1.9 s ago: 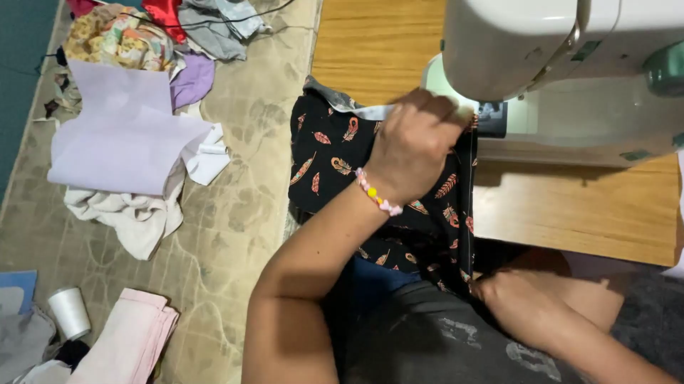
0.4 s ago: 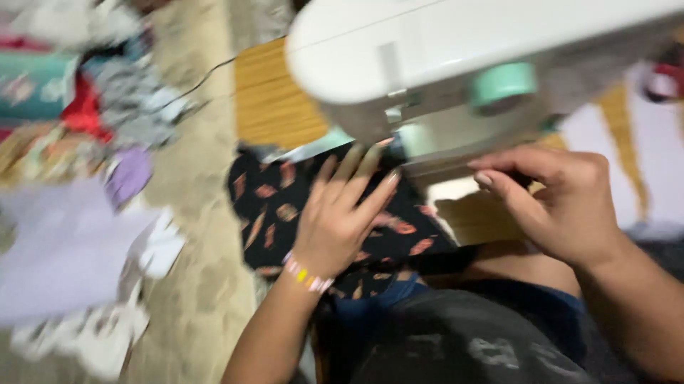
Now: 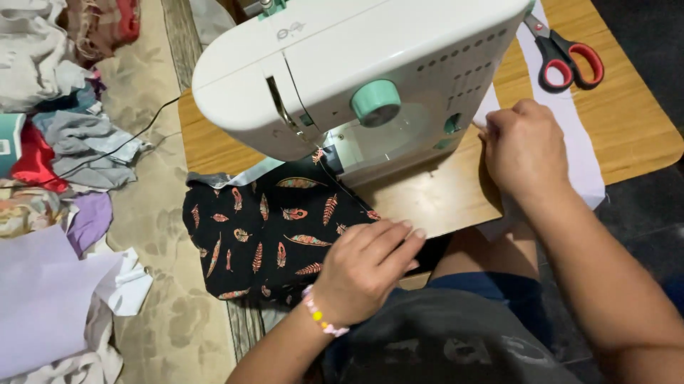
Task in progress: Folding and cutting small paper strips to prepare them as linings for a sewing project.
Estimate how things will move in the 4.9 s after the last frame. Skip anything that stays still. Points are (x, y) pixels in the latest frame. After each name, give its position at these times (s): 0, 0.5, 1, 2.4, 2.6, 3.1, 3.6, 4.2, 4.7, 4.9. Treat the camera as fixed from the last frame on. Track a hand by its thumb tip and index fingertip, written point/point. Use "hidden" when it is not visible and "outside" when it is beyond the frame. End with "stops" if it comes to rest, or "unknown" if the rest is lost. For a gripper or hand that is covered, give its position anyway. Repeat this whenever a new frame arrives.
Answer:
lilac paper strip: (494, 117) (476, 228) (439, 241) (396, 234) (399, 238) (389, 243) (406, 256) (399, 245) (393, 233) (386, 240)
left hand: (417, 257)/(422, 234) (451, 194)/(474, 174) (448, 249)/(431, 270) (397, 218)/(399, 207) (396, 218)/(403, 206) (391, 215)/(396, 216) (404, 227)/(409, 217) (390, 212)/(389, 205) (374, 206)/(380, 202) (361, 207)/(368, 200)
right hand: (485, 132)/(491, 132) (505, 255)/(506, 247) (457, 222)/(459, 202) (408, 215)/(404, 220) (415, 213)/(405, 221) (400, 263)/(403, 246) (417, 213)/(426, 205) (407, 230)/(403, 230) (406, 235)/(398, 244) (404, 247)/(399, 259)

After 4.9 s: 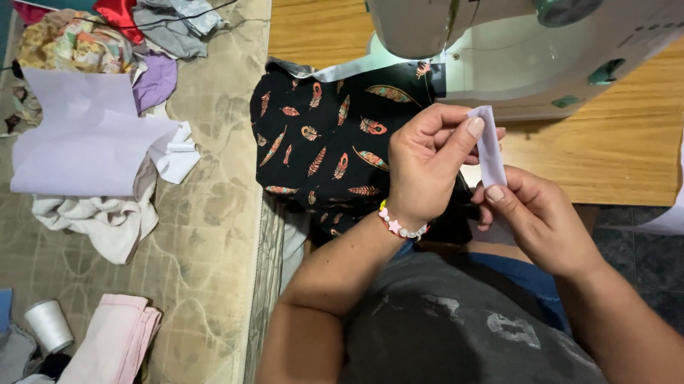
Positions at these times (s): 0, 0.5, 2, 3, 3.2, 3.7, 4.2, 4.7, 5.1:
lilac paper strip: (493, 169) (470, 195) (488, 182) (475, 181) (475, 180) (474, 182) (467, 179) (469, 174) (470, 167)
left hand: (477, 124)/(484, 122) (457, 126)/(469, 124) (468, 154)/(474, 149) (446, 124)/(450, 121) (443, 121)/(448, 127) (455, 135)/(456, 134) (454, 129)/(456, 135) (453, 149)/(456, 126) (458, 154)/(456, 126)
right hand: (490, 191)/(476, 202) (473, 227)/(465, 206) (486, 188)/(505, 193) (493, 194)/(492, 173) (492, 192)/(489, 188) (466, 192)/(476, 202) (463, 195)/(478, 211) (466, 193)/(474, 202) (473, 186)/(484, 188)

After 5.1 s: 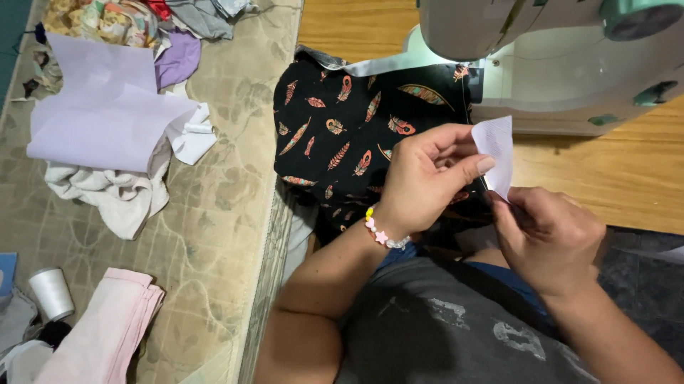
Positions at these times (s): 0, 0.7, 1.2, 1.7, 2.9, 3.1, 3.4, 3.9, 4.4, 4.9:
lilac paper strip: (498, 176) (504, 194) (492, 191) (460, 188) (485, 146) (559, 229) (539, 213) (526, 203) (521, 202) (515, 195)
left hand: (490, 163)/(490, 133) (499, 162)/(495, 130) (479, 154)/(488, 150) (387, 88)/(394, 84) (366, 201)/(382, 202) (436, 277)/(442, 286) (511, 241)/(509, 224) (526, 188)/(531, 183) (527, 179)/(533, 173) (522, 167)/(529, 171)
right hand: (497, 196)/(508, 199) (506, 175)/(514, 172) (492, 199)/(500, 191) (510, 257)/(495, 255) unknown

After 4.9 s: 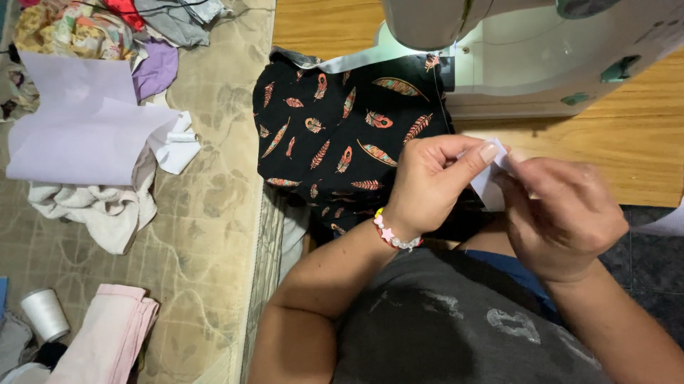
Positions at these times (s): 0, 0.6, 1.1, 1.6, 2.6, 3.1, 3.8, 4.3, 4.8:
lilac paper strip: (489, 179) (493, 178) (490, 194) (499, 198) (491, 204) (498, 206) (501, 198) (509, 188) (518, 169)
left hand: (493, 151)/(502, 154) (497, 149)/(504, 152) (502, 153)/(504, 150) (502, 153)/(497, 149) (513, 157)/(514, 153) (502, 176)/(523, 158) (511, 161)/(507, 119) (509, 164)/(503, 157) (511, 147)/(513, 152)
right hand: (510, 169)/(519, 161) (522, 170)/(512, 170) (508, 164)/(525, 157) (515, 157)/(525, 154) (509, 166)/(518, 160) (529, 170)/(531, 157) (526, 155)/(536, 157) (546, 148)/(557, 149) (534, 140)/(549, 145)

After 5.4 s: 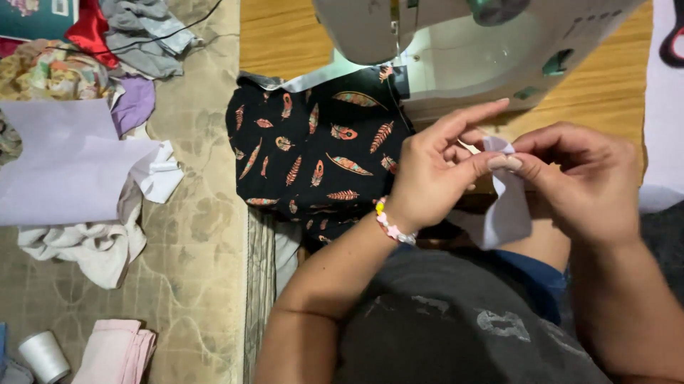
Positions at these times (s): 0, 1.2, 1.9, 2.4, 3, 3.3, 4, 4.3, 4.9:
lilac paper strip: (508, 203) (510, 140) (501, 164) (504, 158) (500, 158) (489, 158) stops
left hand: (503, 157)/(503, 111) (410, 161)/(407, 162) (456, 171)/(456, 165) (474, 170)/(461, 175) (475, 165)/(463, 172) (473, 162)/(468, 158) (468, 158)/(466, 160) (461, 164)/(467, 162) (460, 161)/(465, 165)

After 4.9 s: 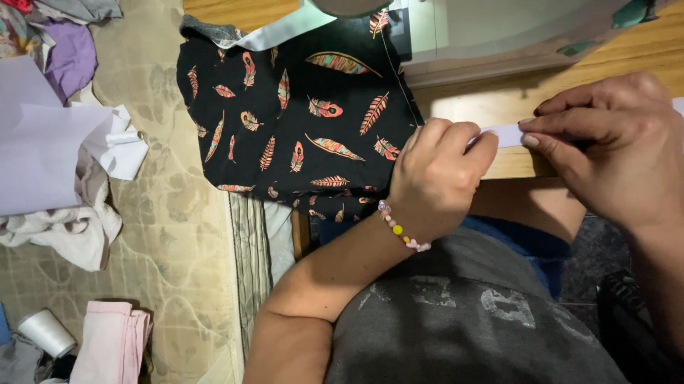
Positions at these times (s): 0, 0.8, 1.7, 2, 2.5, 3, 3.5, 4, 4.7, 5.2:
lilac paper strip: (513, 134) (517, 134) (586, 125) (596, 127) (560, 135) (528, 135) (515, 137) (497, 138) stops
left hand: (479, 141)/(485, 146) (490, 216)/(490, 137) (490, 170)/(504, 132) (495, 176)/(502, 131) (488, 174)/(502, 133) (488, 203)/(508, 134) (472, 225)/(493, 131) (465, 221)/(484, 132) (463, 236)/(473, 134) (457, 229)/(474, 133)
right hand: (521, 131)/(526, 125) (556, 125)/(530, 127) (495, 192)/(514, 126) (487, 206)/(522, 128) (534, 198)/(593, 117) (532, 142)/(535, 119) (531, 132)/(529, 130) (488, 184)/(506, 133) (483, 185)/(507, 133) (493, 182)/(512, 131)

